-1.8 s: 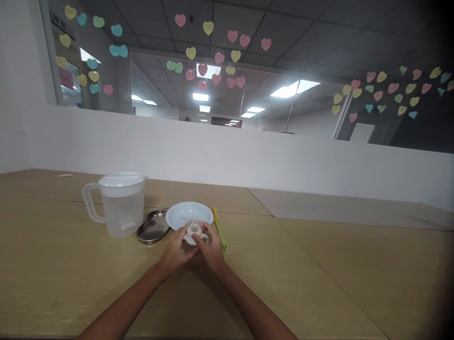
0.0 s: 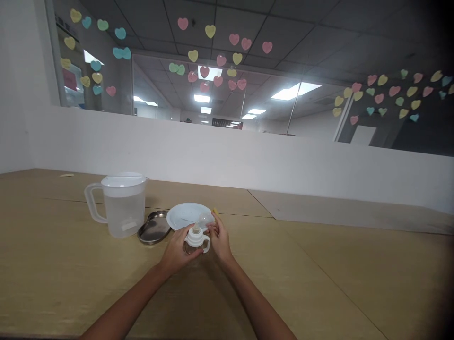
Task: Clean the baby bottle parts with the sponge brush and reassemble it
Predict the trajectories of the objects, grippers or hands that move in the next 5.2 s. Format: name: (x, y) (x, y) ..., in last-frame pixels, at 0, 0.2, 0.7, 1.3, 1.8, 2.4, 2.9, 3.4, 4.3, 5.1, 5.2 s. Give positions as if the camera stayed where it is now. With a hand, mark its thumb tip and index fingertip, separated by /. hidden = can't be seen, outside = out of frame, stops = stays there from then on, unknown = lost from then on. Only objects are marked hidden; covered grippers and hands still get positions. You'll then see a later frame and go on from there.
white screw ring with nipple: (196, 232) (196, 232) (196, 232) (196, 232) (196, 232) (196, 232) (196, 227) (197, 226) (225, 203) (208, 221) (208, 221)
right hand: (210, 226)/(211, 213) (208, 225)/(210, 213) (211, 221)/(207, 215) (210, 224)/(205, 219) (194, 238)/(197, 227) (202, 232)/(202, 218) (202, 231)/(202, 219) (201, 233)/(202, 223) (227, 213)/(229, 205) (203, 227)/(211, 215) (204, 227)/(209, 215)

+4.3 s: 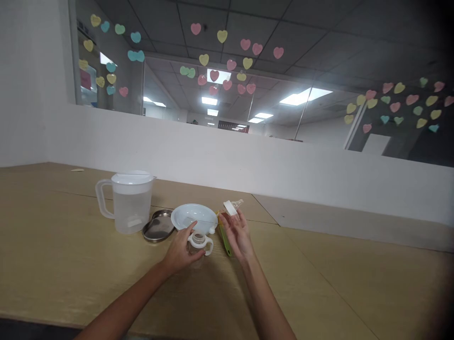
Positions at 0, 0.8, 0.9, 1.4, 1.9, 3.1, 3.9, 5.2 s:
white screw ring with nipple: (231, 207) (212, 223) (212, 223) (213, 221) (215, 221) (215, 225) stops
right hand: (232, 216)/(234, 208) (207, 229)/(215, 217) (207, 229)/(213, 217) (209, 226)/(214, 216) (212, 224)/(211, 223) (209, 229)/(217, 225) (214, 229)/(218, 225) (216, 225)/(216, 212)

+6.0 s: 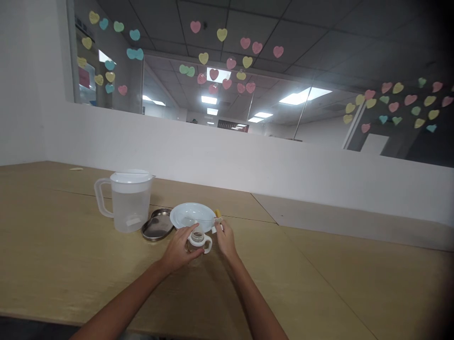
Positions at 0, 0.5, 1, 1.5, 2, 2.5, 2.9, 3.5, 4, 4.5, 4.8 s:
white screw ring with nipple: (218, 228) (217, 227) (215, 228) (214, 226) (213, 226) (207, 225) hidden hidden hidden hidden hidden
clear plastic pitcher with white lid: (131, 201) (131, 201) (131, 201) (131, 201) (131, 201) (131, 201) (131, 201) (131, 201) (137, 193) (166, 195) (166, 198)

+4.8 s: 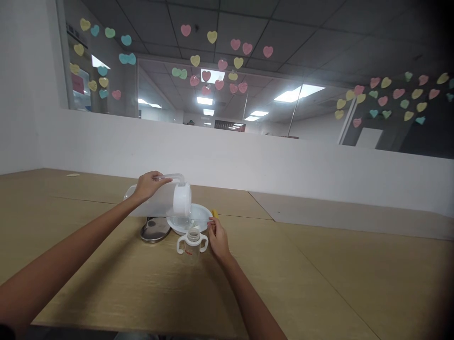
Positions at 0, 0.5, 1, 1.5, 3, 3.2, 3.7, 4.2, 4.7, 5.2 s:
clear plastic pitcher with white lid: (160, 199) (156, 200) (163, 201) (164, 208) (135, 201) (134, 201) (130, 202) stops
left hand: (172, 178)/(165, 180) (168, 180)/(162, 180) (156, 173)/(152, 182) (168, 182)/(164, 186) (112, 193)/(114, 206) unknown

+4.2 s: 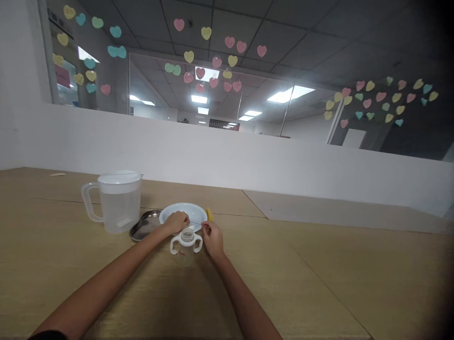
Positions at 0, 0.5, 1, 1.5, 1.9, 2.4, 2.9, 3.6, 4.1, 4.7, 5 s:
white screw ring with nipple: hidden hidden hidden hidden hidden (181, 210) (173, 216) (166, 210) (154, 214) hidden hidden
yellow sponge brush with green handle: (210, 215) (210, 215) (210, 215) (210, 215) (211, 224) (219, 211) (188, 213) (194, 211) stops
left hand: (189, 222)/(189, 224) (187, 224)/(184, 222) (186, 224)/(182, 222) (181, 219)/(175, 219) (187, 225)/(183, 226) (183, 208)/(186, 211) (175, 214)/(176, 210) (163, 213)/(163, 210) (152, 216)/(153, 213) (173, 213)/(174, 210) (178, 212)/(178, 206)
right hand: (204, 225)/(201, 225) (207, 222)/(203, 223) (212, 221)/(209, 221) (212, 224)/(208, 220) (214, 236)/(210, 230) (216, 227)/(220, 213) (205, 231)/(195, 218) (211, 231)/(200, 217) stops

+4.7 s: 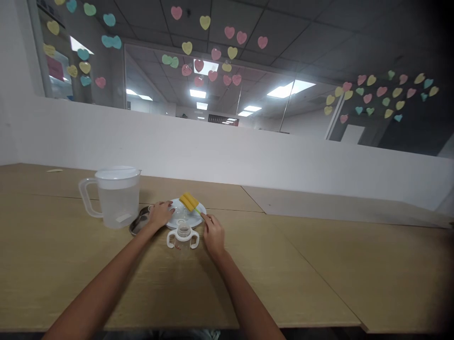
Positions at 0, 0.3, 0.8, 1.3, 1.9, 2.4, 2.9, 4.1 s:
clear bottle cap: hidden (173, 206) (170, 204) (167, 202) (150, 210) (149, 213) (151, 214) (152, 211)
left hand: (172, 209)/(173, 206) (177, 208)/(177, 202) (166, 202)/(166, 198) (165, 202)/(165, 203) (152, 213)/(150, 214) (151, 213)/(144, 209) (151, 213)/(150, 209) (173, 215)/(176, 213)
right hand: (209, 225)/(201, 214) (209, 225)/(200, 214) (209, 227)/(198, 219) (205, 229)/(197, 232) (209, 226)/(200, 226) (208, 227)/(199, 227) (207, 227)/(198, 228) (208, 226)/(199, 225)

